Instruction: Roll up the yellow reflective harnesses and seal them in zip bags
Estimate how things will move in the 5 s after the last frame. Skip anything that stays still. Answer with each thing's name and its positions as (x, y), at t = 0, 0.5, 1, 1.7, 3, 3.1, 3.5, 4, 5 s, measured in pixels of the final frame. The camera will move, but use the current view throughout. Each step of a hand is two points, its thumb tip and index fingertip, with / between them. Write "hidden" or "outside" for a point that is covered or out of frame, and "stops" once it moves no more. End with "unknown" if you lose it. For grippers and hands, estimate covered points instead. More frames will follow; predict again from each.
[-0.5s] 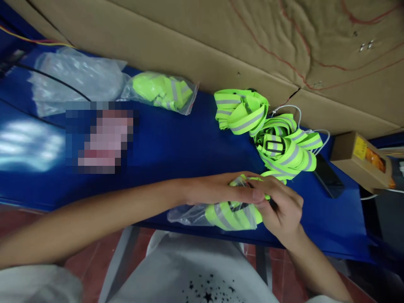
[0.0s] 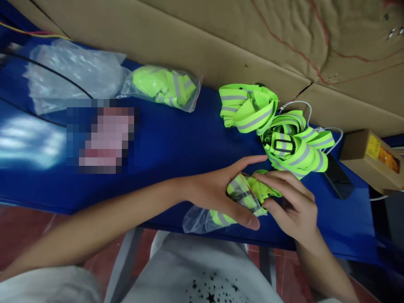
rolled yellow reflective harness: (247, 195) (195, 194) (198, 176) (211, 207) (209, 186) (209, 187) (216, 191) (220, 197) (225, 214)
clear zip bag: (211, 219) (191, 191) (198, 175) (222, 204) (211, 179) (213, 180) (220, 184) (222, 190) (227, 208)
left hand: (250, 227)/(266, 157) (256, 242)/(290, 187) (257, 203)/(308, 204) (252, 200)/(255, 181) (231, 140)/(231, 145) (230, 140)/(230, 147) (227, 138)/(226, 144) (234, 148)/(231, 154) (245, 170)/(239, 170)
right hand: (262, 200)/(258, 177) (242, 231)/(241, 237) (245, 263)/(233, 192) (250, 213)/(243, 198) (257, 172)/(253, 171) (258, 172)/(252, 171) (266, 172)/(259, 171) (261, 176)/(263, 181) (256, 185)/(260, 189)

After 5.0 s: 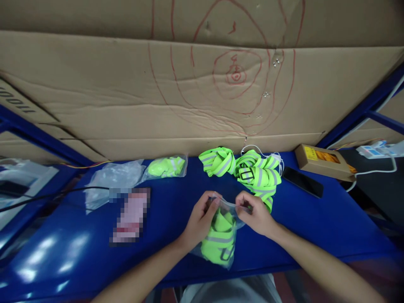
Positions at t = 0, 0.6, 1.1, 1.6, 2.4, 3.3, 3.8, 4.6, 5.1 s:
rolled yellow reflective harness: (220, 238) (222, 246) (224, 254) (223, 253) (226, 255) (217, 194) (216, 185) (170, 160) (161, 161)
clear zip bag: (220, 233) (222, 242) (224, 249) (224, 248) (227, 249) (222, 192) (219, 186) (173, 161) (165, 161)
left hand: (220, 199)/(221, 201) (224, 206)/(226, 207) (229, 211)/(231, 213) (226, 209)/(228, 216) (234, 219)/(235, 212) (214, 199)/(212, 179) (204, 191)/(212, 178) (160, 169)/(164, 161) (223, 169)/(221, 158)
right hand: (236, 208)/(239, 210) (237, 214)/(238, 214) (234, 216)/(237, 215) (233, 212)/(235, 214) (233, 208)/(237, 211) (246, 193)/(245, 191) (234, 207)/(229, 192) (229, 218)/(224, 212) (231, 216)/(227, 213)

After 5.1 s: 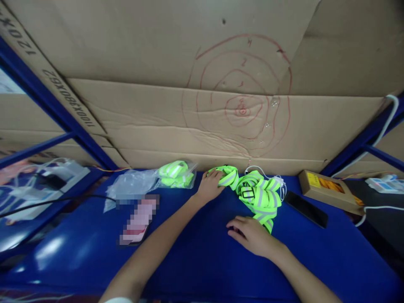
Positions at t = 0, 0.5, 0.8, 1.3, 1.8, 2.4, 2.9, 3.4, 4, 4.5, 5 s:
yellow reflective harness with black buckle: (226, 177) (217, 208) (211, 209) (216, 207) (215, 208) (215, 212) (216, 217) (213, 215) (213, 201) (212, 208) (211, 213)
left hand: (227, 185)/(226, 175) (199, 192)/(213, 226) (196, 207)/(191, 217) (208, 207)/(208, 207) (220, 221)/(226, 210) (210, 212)/(222, 201) (209, 206)/(217, 196) (205, 201)/(213, 193) (221, 221)/(225, 215) (238, 261)/(232, 243) (232, 263)/(230, 250)
right hand: (230, 233)/(227, 230) (230, 228)/(232, 221) (222, 239)/(218, 219) (229, 227)/(228, 221) (232, 234)/(225, 231) (227, 227)/(224, 206) (237, 235)/(239, 247) (225, 264)/(221, 249) (234, 242)/(227, 236) (243, 266)/(230, 239) (242, 275)/(228, 249)

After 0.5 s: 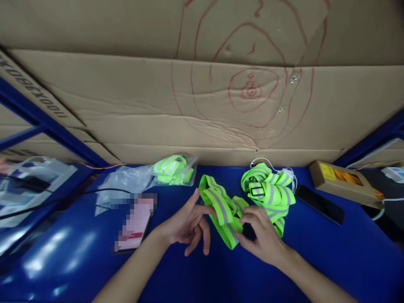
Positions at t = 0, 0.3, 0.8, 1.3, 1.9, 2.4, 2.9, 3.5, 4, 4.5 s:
yellow reflective harness with black buckle: (223, 210) (217, 214) (222, 207) (221, 209) (220, 213) (223, 219) (219, 216) (218, 202) (217, 208) (216, 213)
left hand: (201, 192)/(220, 231) (199, 216)/(193, 226) (212, 206)/(212, 206) (226, 221)/(232, 209) (215, 212)/(227, 199) (214, 204)/(221, 193) (208, 199)/(217, 189) (228, 224)/(232, 216) (249, 268)/(241, 247) (242, 269)/(239, 253)
right hand: (238, 232)/(240, 224) (230, 243)/(225, 221) (237, 230)/(237, 224) (241, 238)/(233, 235) (235, 230)/(230, 206) (249, 242)/(251, 254) (236, 273)/(229, 255) (244, 248)/(235, 241) (255, 271)/(239, 242) (254, 282)/(238, 254)

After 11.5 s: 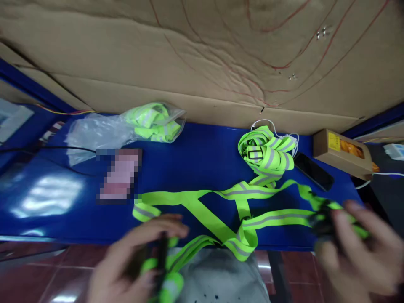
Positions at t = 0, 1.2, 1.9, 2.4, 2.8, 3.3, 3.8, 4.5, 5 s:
yellow reflective harness with black buckle: (234, 221) (217, 222) (221, 210) (222, 211) (222, 218) (221, 218) (222, 220) stops
left hand: (166, 271)/(174, 237) (222, 188)/(226, 175) (211, 171)/(218, 151) (220, 179)/(224, 178) (234, 199)/(237, 185) (231, 199)/(228, 181) (236, 208)/(233, 188) (238, 221)/(240, 201) (235, 215)/(235, 207)
right hand: (321, 222)/(327, 213) (241, 201)/(222, 185) (229, 192)/(222, 173) (232, 176)/(228, 171) (234, 185)/(220, 166) (232, 185)/(231, 168) (231, 194)/(226, 179) (233, 193)/(230, 177) (237, 193)/(230, 188)

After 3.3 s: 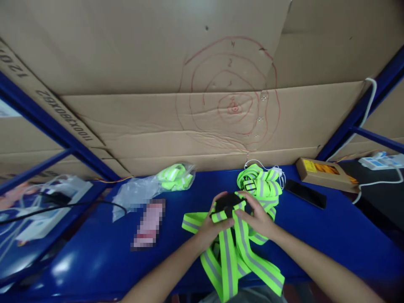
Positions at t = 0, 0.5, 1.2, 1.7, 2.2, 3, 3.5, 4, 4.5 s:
yellow reflective harness with black buckle: (231, 240) (232, 243) (231, 245) (231, 244) (230, 245) (231, 246) (233, 239) (233, 236) (236, 229)
left hand: (234, 220)/(232, 209) (241, 230)/(238, 217) (243, 238)/(245, 227) (240, 235)/(242, 232) (247, 236)/(246, 222) (242, 246)/(245, 242) (238, 246)/(250, 244) (247, 255)/(257, 252) (245, 253)/(252, 255)
right hand: (234, 210)/(232, 198) (235, 217)/(229, 205) (235, 215)/(232, 204) (237, 213)/(233, 212) (242, 214)/(235, 205) (236, 237)/(224, 206) (233, 222)/(228, 202) (235, 214)/(235, 215) (241, 204)/(242, 204)

